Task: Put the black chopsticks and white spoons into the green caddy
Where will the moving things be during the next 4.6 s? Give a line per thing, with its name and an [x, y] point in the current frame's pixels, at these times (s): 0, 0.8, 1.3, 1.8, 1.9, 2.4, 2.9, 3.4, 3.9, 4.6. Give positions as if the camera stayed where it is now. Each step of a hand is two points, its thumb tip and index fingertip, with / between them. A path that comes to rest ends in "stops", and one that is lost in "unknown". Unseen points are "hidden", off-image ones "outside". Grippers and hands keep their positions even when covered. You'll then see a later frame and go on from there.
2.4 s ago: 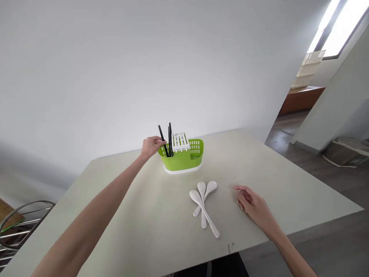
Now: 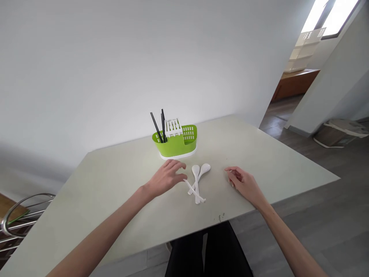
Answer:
white spoon: [191, 188] [148, 139] [155, 138] stops
white spoon: [199, 177] [199, 177] [199, 177] [199, 177] [199, 177] [199, 177] [197, 181] [205, 180] [204, 181] [228, 175]
left hand: [184, 177]/[186, 178] [145, 138]/[140, 141] [158, 139]/[154, 136] [143, 127]/[145, 127] [135, 134]/[138, 132] [134, 170]/[135, 172] [134, 173]/[135, 174] [136, 174]/[137, 177] [168, 190]/[171, 182] [200, 191]/[203, 176]
right hand: [228, 171]/[225, 172] [226, 172]/[225, 173] [227, 171]/[225, 173] [226, 170]/[225, 173] [227, 171]/[225, 172] [215, 170]/[214, 165] [213, 175]/[204, 169] [220, 177]/[213, 171] [216, 179]/[209, 174] [240, 178]/[240, 178]

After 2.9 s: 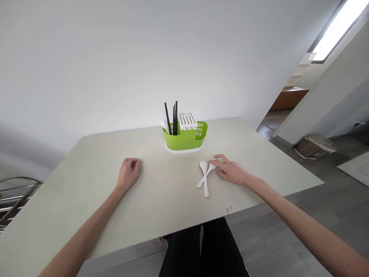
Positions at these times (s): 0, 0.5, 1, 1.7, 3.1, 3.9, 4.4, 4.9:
white spoon: [206, 174] [214, 174] [213, 175] [234, 171] [172, 129] [164, 126] stops
left hand: [141, 161]/[140, 163] [142, 163]/[142, 166] [178, 180]/[181, 173] [211, 183]/[214, 170] [149, 162]/[151, 165] [148, 161]/[152, 166] [150, 160]/[153, 165] [151, 162]/[153, 166]
right hand: [220, 170]/[210, 164] [227, 173]/[219, 167] [223, 174]/[216, 169] [246, 174]/[244, 175] [179, 124]/[175, 126] [161, 128]/[161, 123] [205, 144]/[203, 147] [198, 170]/[204, 175]

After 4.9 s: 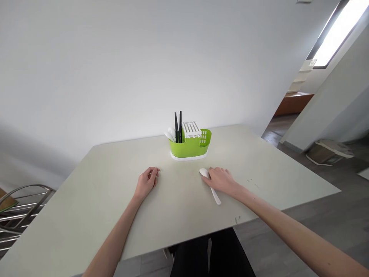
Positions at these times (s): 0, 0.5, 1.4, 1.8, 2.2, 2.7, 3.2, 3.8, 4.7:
white spoon: [211, 186] [182, 145] [171, 135] [172, 134] [172, 134] [172, 134] hidden hidden hidden
green utensil caddy: [190, 145] [190, 145] [190, 145] [190, 145] [190, 145] [189, 145] [198, 143] stops
left hand: [158, 168]/[159, 173] [159, 170]/[161, 175] [159, 172]/[162, 177] [158, 172]/[161, 177] [160, 171]/[162, 176] [156, 171]/[156, 176] [140, 175]/[141, 181] stops
right hand: [204, 176]/[210, 181] [176, 139]/[183, 148] [171, 141]/[175, 142] [174, 147]/[172, 140] [210, 161]/[206, 150] [203, 156]/[200, 146] [208, 152]/[208, 142] [210, 162]/[213, 156] [210, 163]/[212, 157]

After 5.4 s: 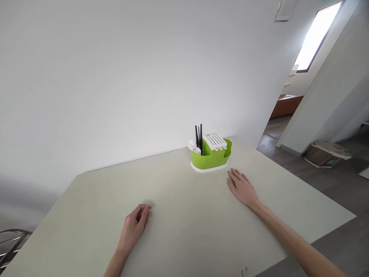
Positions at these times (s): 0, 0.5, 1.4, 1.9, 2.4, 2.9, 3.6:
green utensil caddy: [210, 156] [210, 156] [210, 156] [211, 157] [211, 157] [210, 157] [202, 163]
left hand: [150, 207]/[151, 213] [150, 207]/[151, 214] [150, 207]/[150, 216] [148, 209]/[150, 214] [149, 208]/[151, 214] [150, 208]/[152, 213] [163, 204]/[163, 210]
right hand: [229, 180]/[227, 172] [229, 180]/[228, 172] [230, 181]/[228, 173] [225, 170]/[227, 154] [225, 172]/[224, 157] [224, 173]/[222, 158] [219, 179]/[215, 163]

